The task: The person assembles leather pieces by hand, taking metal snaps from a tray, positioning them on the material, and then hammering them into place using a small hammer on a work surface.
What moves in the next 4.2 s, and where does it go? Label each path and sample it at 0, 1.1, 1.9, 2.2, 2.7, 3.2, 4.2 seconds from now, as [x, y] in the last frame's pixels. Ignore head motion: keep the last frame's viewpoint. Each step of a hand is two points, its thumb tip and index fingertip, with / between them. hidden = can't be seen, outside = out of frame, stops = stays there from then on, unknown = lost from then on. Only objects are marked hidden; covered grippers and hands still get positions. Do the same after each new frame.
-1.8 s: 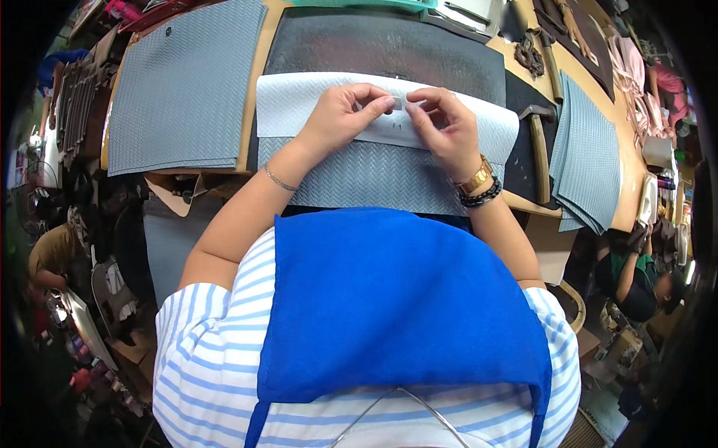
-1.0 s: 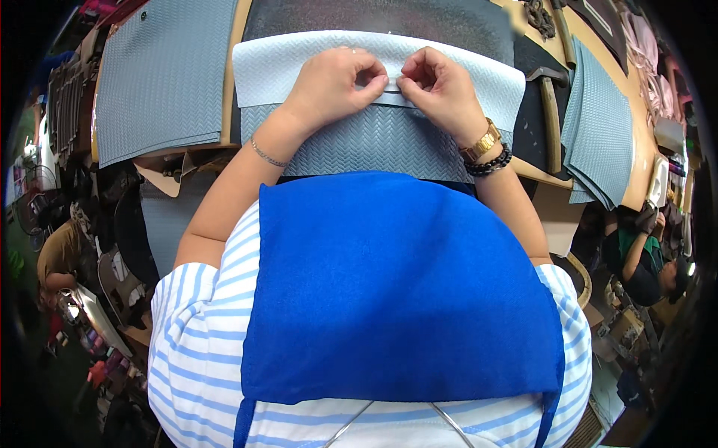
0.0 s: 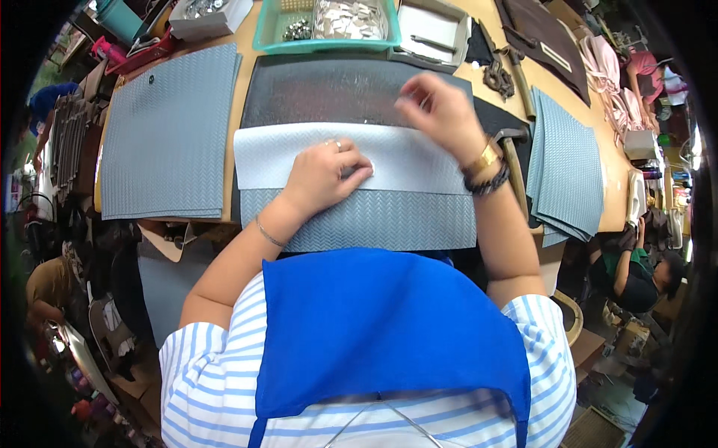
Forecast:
wooden-handled hammer: [514, 166] [514, 166] [514, 166] [521, 166] [422, 188] [416, 187] [522, 170]
small metal washer: hidden [433, 45] [370, 168] [373, 167] [369, 165] [368, 160] [365, 150]
left hand: [366, 172]/[362, 168] [372, 171]/[366, 167] [367, 174]/[365, 165] [368, 171]/[367, 163] [361, 171]/[362, 164] [362, 172]/[362, 163] [339, 133]/[345, 112]
right hand: [404, 102]/[407, 92] [436, 48]/[430, 39] [425, 154]/[430, 137] [515, 180]/[528, 173] [432, 223]/[445, 180] [427, 221]/[433, 175] [521, 194]/[535, 172]

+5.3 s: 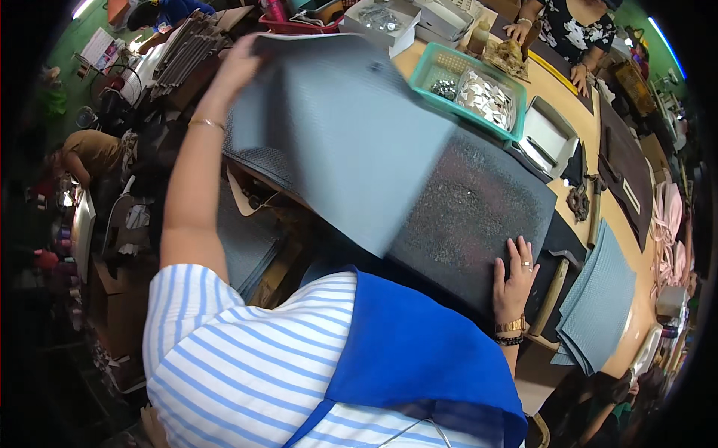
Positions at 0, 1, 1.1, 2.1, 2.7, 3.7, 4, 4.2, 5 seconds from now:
light blue woven leather sheet: [342, 140] [345, 113] stops
light blue woven leather sheet: [600, 297] [600, 297] [606, 295] [463, 229] stops
left hand: [275, 51]/[267, 33] [342, 142]/[328, 100] [335, 150]/[329, 111] [383, 151]/[382, 131] [441, 96]/[447, 82] [439, 66]/[424, 67] [435, 73]/[435, 69] [435, 74]/[440, 64] [436, 75]/[444, 71]
right hand: [499, 260]/[511, 241] [580, 282]/[600, 282] [577, 280]/[596, 282] [476, 232]/[488, 212] [482, 230]/[491, 215] unknown

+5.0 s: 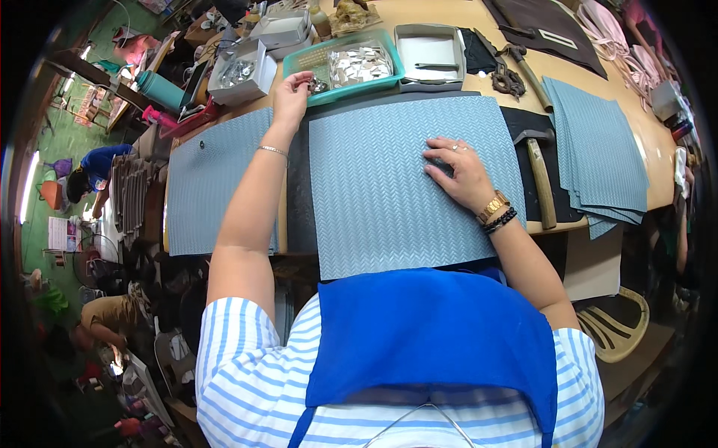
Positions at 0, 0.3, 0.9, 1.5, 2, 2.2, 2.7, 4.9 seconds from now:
pronged metal snap: [311, 84] [308, 82] [305, 78] [301, 75] [378, 133] [423, 168] [425, 169] [412, 122]
left hand: [306, 80]/[311, 71] [302, 82]/[312, 72] [307, 75]/[305, 73] [305, 71]/[299, 71] [374, 129]/[374, 124] [417, 165]/[417, 159] [419, 171]/[418, 155] [400, 127]/[404, 115]

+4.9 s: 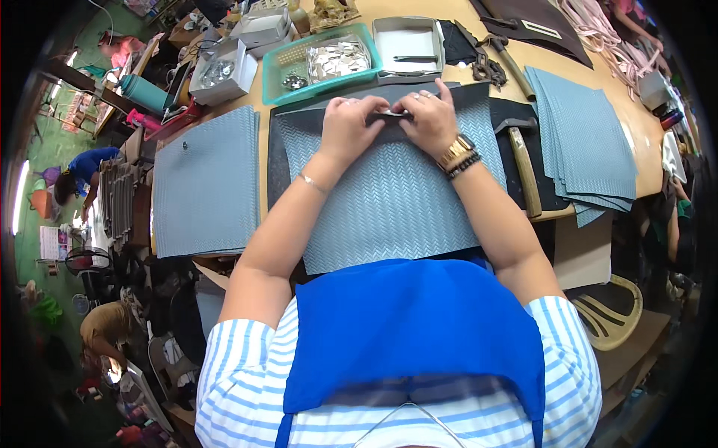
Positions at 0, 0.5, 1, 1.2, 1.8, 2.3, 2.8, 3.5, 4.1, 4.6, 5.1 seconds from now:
light blue woven leather sheet: [387, 181] [395, 201] stops
pronged metal snap: [389, 114] [396, 184] [393, 183] [393, 183] [393, 183] [393, 183] hidden hidden hidden hidden hidden
small white square pad: hidden hidden hidden hidden [349, 60] [333, 55] [396, 182] [397, 181] [397, 182] [397, 183] hidden
left hand: [377, 120]/[381, 108] [390, 187]/[390, 178] [349, 61]/[346, 57] [350, 69]/[344, 65] [354, 70]/[352, 65] [336, 55]/[338, 54] [392, 179]/[394, 159] [390, 179]/[389, 158] [391, 179]/[389, 158] [393, 180]/[395, 175] [403, 179]/[399, 178]
right hand: [397, 118]/[396, 110] [405, 204]/[402, 190] [404, 202]/[403, 189] [403, 202]/[402, 190] [405, 200]/[405, 189] [405, 199]/[404, 189] [411, 173]/[409, 161] [404, 178]/[409, 172] [404, 178]/[410, 172] [406, 175]/[405, 162] [431, 59]/[429, 56]

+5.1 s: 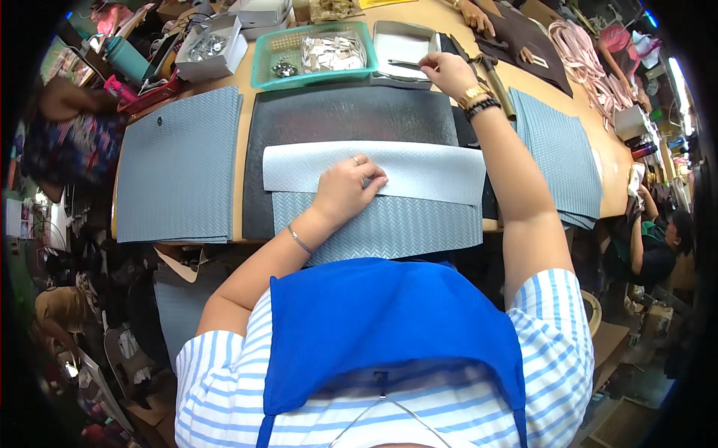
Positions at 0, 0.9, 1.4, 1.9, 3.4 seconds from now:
wooden-handled hammer: [496, 171] [496, 171] [496, 171] [498, 167] [410, 184]
small metal washer: hidden [401, 77] [375, 176] [381, 177] hidden
left hand: [383, 179]/[379, 177] [375, 178]/[379, 170] [372, 177]/[373, 169] [376, 178]/[379, 173] [382, 193]/[372, 139]
right hand: [423, 68]/[421, 64] [404, 79]/[400, 73] [383, 181]/[381, 171] [497, 179]/[508, 167] [430, 208]/[413, 170]

